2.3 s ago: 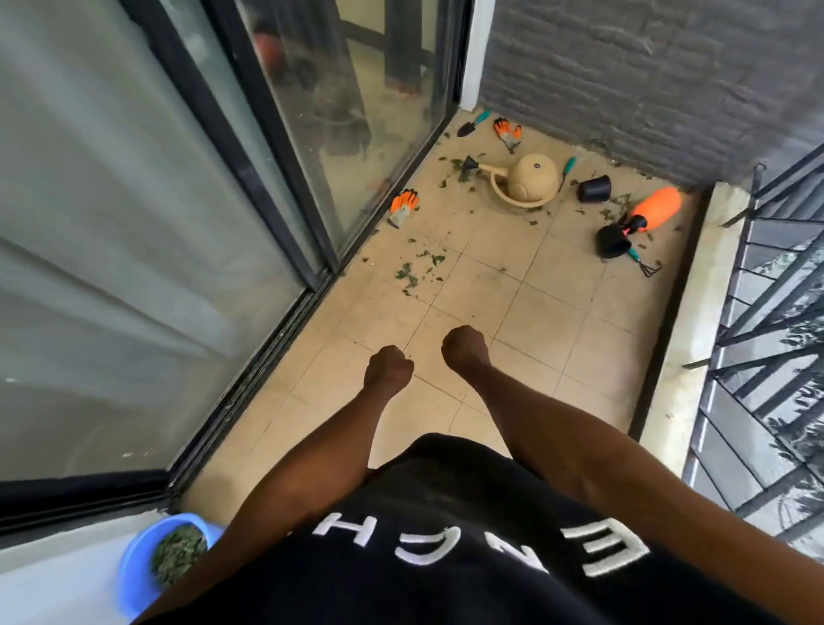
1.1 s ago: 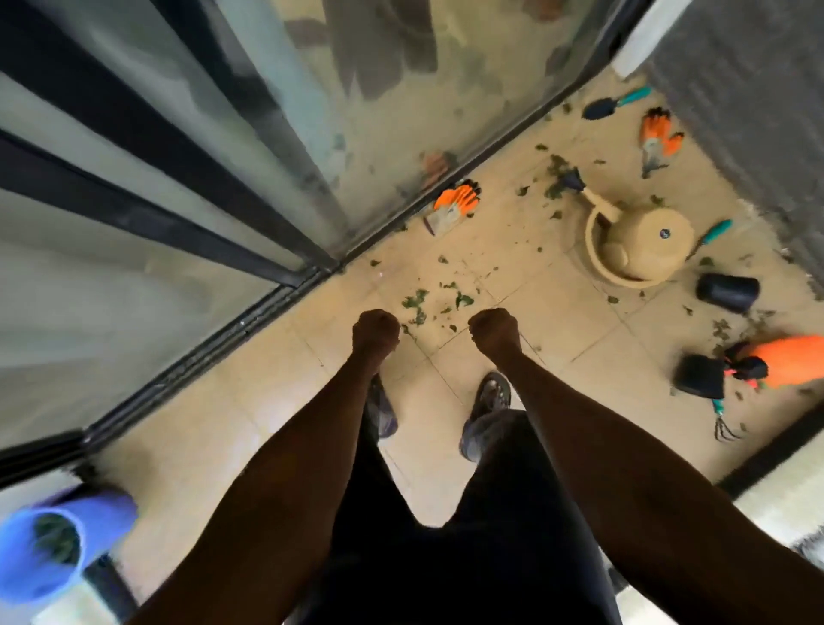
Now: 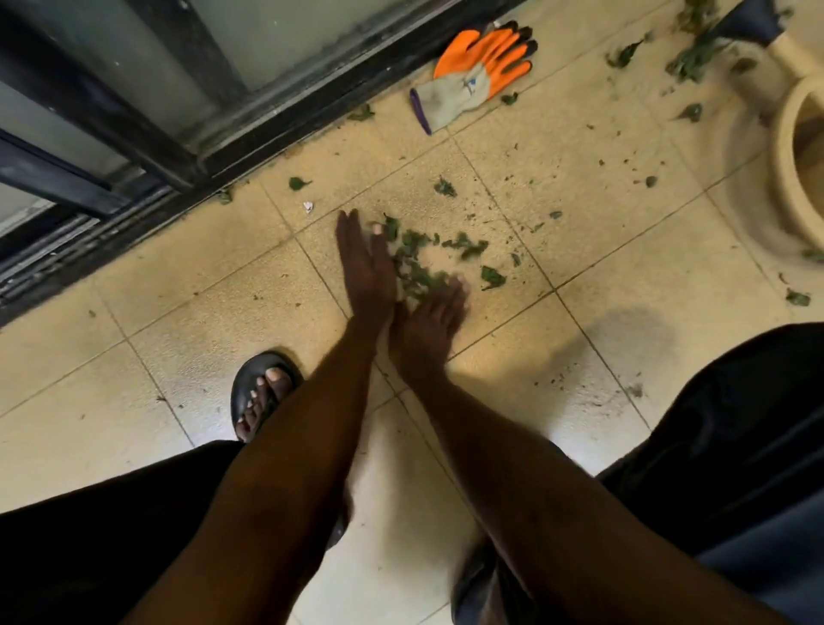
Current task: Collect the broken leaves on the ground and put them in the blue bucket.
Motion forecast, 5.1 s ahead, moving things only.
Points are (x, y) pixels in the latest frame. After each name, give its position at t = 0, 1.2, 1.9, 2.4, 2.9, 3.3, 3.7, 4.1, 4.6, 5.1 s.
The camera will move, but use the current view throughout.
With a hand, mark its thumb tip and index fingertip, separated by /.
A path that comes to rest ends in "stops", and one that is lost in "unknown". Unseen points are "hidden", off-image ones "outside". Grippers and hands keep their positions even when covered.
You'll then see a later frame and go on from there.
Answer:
bunch of broken green leaves: (422, 262) (408, 242) (414, 240) (414, 261) (409, 257) (403, 285) (407, 286) (384, 292) (399, 280) (362, 255)
left hand: (377, 230)/(352, 213) (381, 166)/(364, 135) (411, 195)/(412, 170) (415, 229)/(411, 203) (378, 199)/(376, 190) (363, 224)/(388, 238) (300, 278)/(338, 287) (298, 277)/(333, 278) (318, 271)/(340, 275) (328, 226)/(371, 230)
right hand: (400, 300)/(448, 282) (447, 181)/(470, 145) (444, 195)/(449, 166) (424, 228)/(417, 202) (417, 189)/(428, 167) (401, 244)/(396, 220) (425, 331)/(433, 242) (398, 320)/(368, 270) (403, 280)/(400, 280) (377, 256)/(360, 247)

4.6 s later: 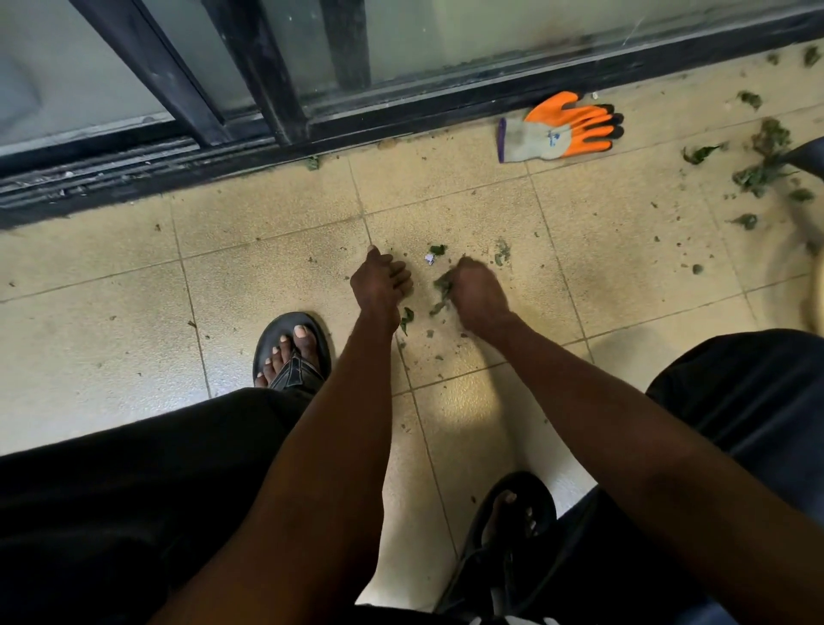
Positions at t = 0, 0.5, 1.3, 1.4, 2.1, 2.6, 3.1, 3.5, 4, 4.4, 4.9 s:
bunch of broken green leaves: (447, 283) (426, 248) (412, 260) (415, 256) (389, 253) (386, 256) (387, 248) (349, 250) (342, 250) (347, 242) (360, 231)
left hand: (379, 251)/(397, 261) (406, 213)/(441, 229) (399, 238)/(410, 245) (403, 234)/(410, 243) (380, 233)/(388, 242) (377, 233)/(385, 243) (377, 224)/(387, 234) (341, 229)/(348, 237) (331, 232)/(337, 238) (336, 223)/(342, 228) (348, 214)/(355, 219)
right hand: (451, 284)/(448, 284) (440, 253)/(427, 241) (445, 226)/(447, 222) (507, 211)/(530, 208) (468, 320)/(513, 331) (499, 239)/(540, 235) (469, 204)/(497, 178) (414, 271)/(408, 242) (398, 417)/(376, 372) (390, 327)/(410, 278) (408, 263)/(451, 243)

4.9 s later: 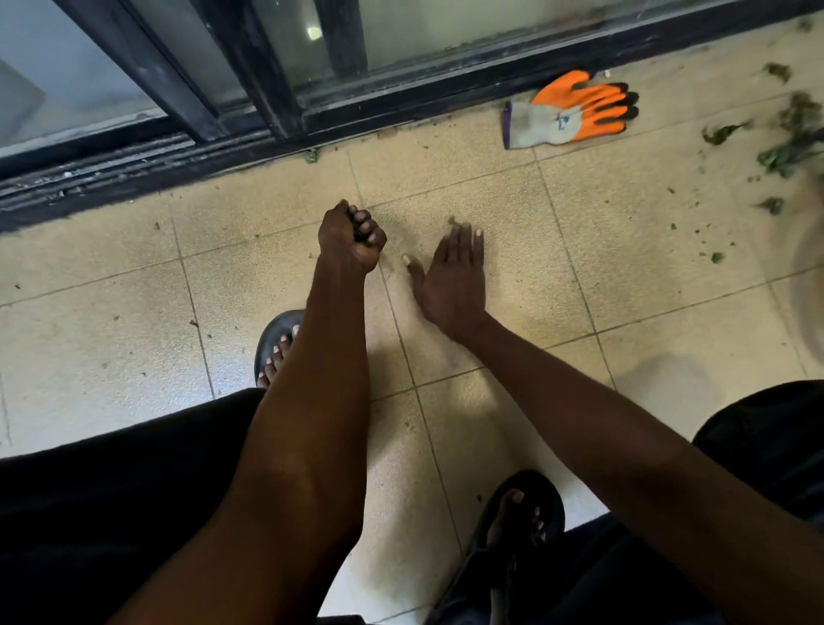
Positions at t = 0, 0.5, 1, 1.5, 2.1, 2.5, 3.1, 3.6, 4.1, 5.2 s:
bunch of broken green leaves: (359, 225) (371, 223) (391, 225) (391, 234) (434, 265) (469, 261) (457, 260) (419, 245) (412, 245) (412, 251)
left hand: (347, 209)/(353, 214) (358, 208)/(365, 211) (380, 209)/(386, 212) (381, 218)/(386, 222) (430, 241)/(441, 250) (465, 212)/(491, 245) (471, 220)/(474, 244) (419, 211)/(416, 233) (409, 213)/(409, 233) (410, 219)/(409, 240)
right hand: (409, 259)/(454, 236) (427, 371)/(416, 318) (437, 291)/(442, 251) (472, 324)/(445, 291) (489, 296)/(483, 283) (490, 259)/(473, 243) (465, 247)/(468, 233) (466, 270)/(500, 241) (445, 328)/(506, 330) (481, 329)/(464, 307)

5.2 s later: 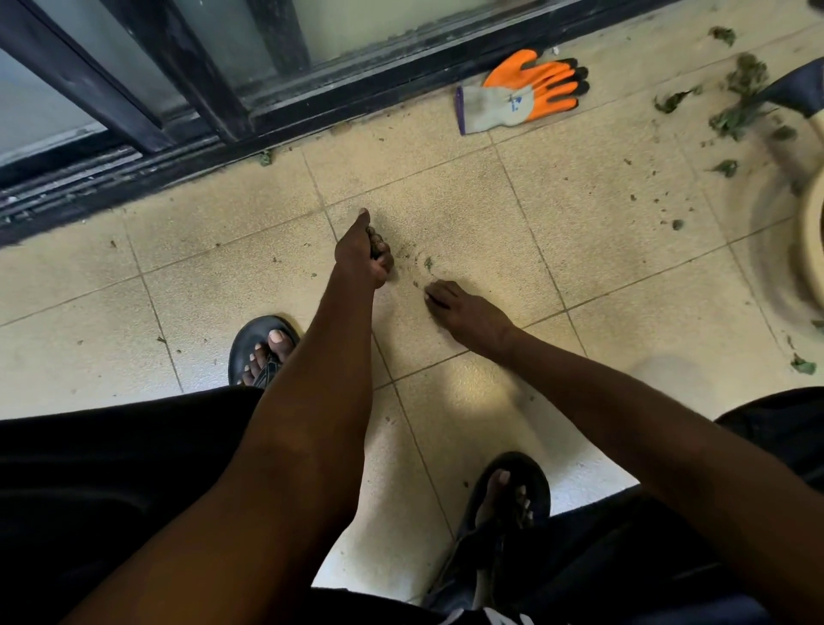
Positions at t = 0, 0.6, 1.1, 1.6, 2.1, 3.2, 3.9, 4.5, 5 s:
bunch of broken green leaves: (376, 246) (393, 249) (483, 214) (655, 251) outside outside outside outside (787, 302)
beige watering can: (812, 225) (812, 225) (812, 225) (812, 225) outside outside outside outside outside
left hand: (370, 213)/(371, 235) (393, 218)/(392, 240) (483, 156)/(502, 184) outside outside outside outside outside (816, 286)/(816, 296)
right hand: (454, 317)/(434, 296) (447, 292)/(442, 292) (501, 195)/(492, 186) outside outside outside outside outside (761, 374)/(779, 363)

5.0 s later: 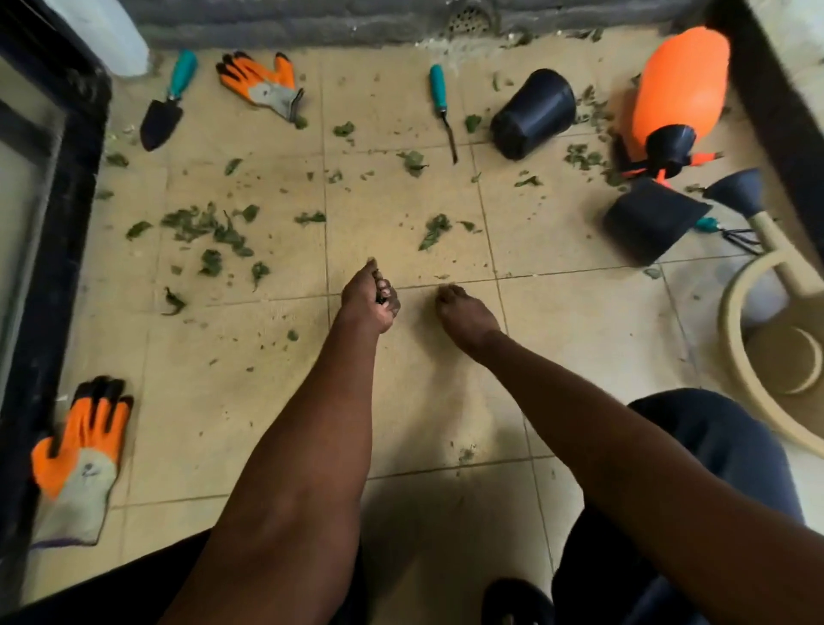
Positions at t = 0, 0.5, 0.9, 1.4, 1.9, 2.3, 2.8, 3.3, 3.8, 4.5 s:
bunch of broken green leaves: (382, 292) (371, 289) (369, 307) (424, 318) (426, 273) (426, 224) (429, 90) (455, 153) (397, 143) (327, 185)
loose green leaf scraps: (412, 162) (412, 162) (412, 162) (412, 162) (412, 162) (412, 162) (412, 162) (412, 162) (412, 162) (368, 170)
left hand: (377, 263)/(381, 279) (366, 263)/(370, 277) (365, 279)/(369, 294) (418, 290)/(424, 309) (415, 245)/(434, 256) (428, 187)/(447, 191) (424, 50)/(429, 60) (457, 121)/(461, 130) (391, 112)/(395, 123) (313, 163)/(321, 170)
right hand: (448, 313)/(443, 292) (447, 225)/(458, 218) (441, 266)/(433, 250) (505, 295)/(496, 299) (441, 271)/(425, 281) (434, 193)/(428, 204) (461, 34)/(449, 43) (496, 165)/(523, 167) (452, 92)/(461, 107) (372, 147)/(389, 132)

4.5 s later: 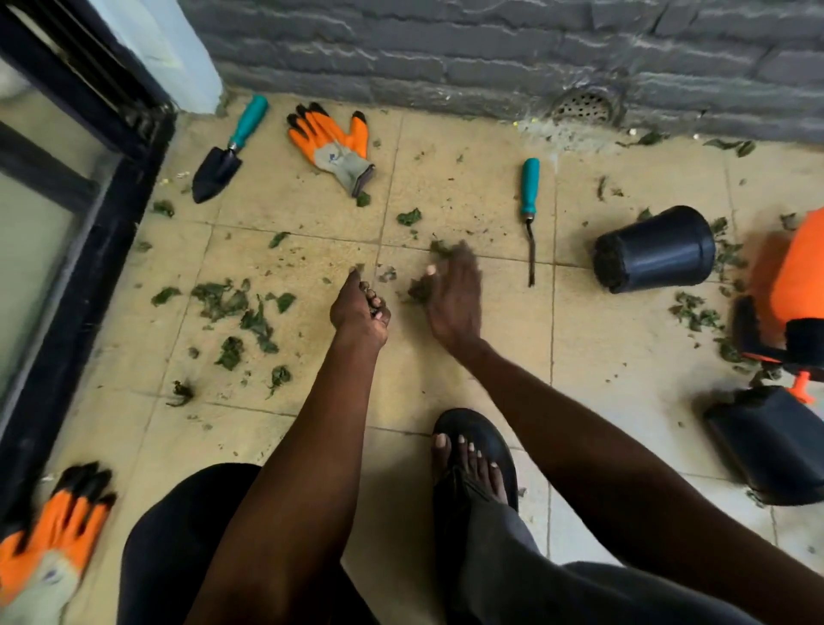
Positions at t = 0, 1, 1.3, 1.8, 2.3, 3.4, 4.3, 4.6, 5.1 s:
bunch of broken green leaves: (372, 302) (348, 269) (340, 271) (302, 305) (279, 332) (198, 353) (155, 336) (149, 337) (102, 401)
loose green leaf scraps: (425, 283) (392, 283) (392, 283) (350, 293) (310, 296) (287, 309) (265, 316) stops
left hand: (362, 271)/(369, 287) (338, 235)/(342, 251) (328, 240)/(334, 255) (285, 274)/(293, 288) (260, 302)/(267, 317) (168, 326)/(179, 339) (145, 325)/(148, 339) (139, 326)/(145, 339) (105, 381)/(122, 388)
right hand: (435, 269)/(459, 246) (390, 204)/(402, 174) (391, 159)/(410, 156) (368, 253)/(374, 232) (327, 291)/(345, 260) (229, 287)/(229, 273) (136, 222)/(152, 190) (134, 277)/(128, 268) (141, 308)/(129, 285)

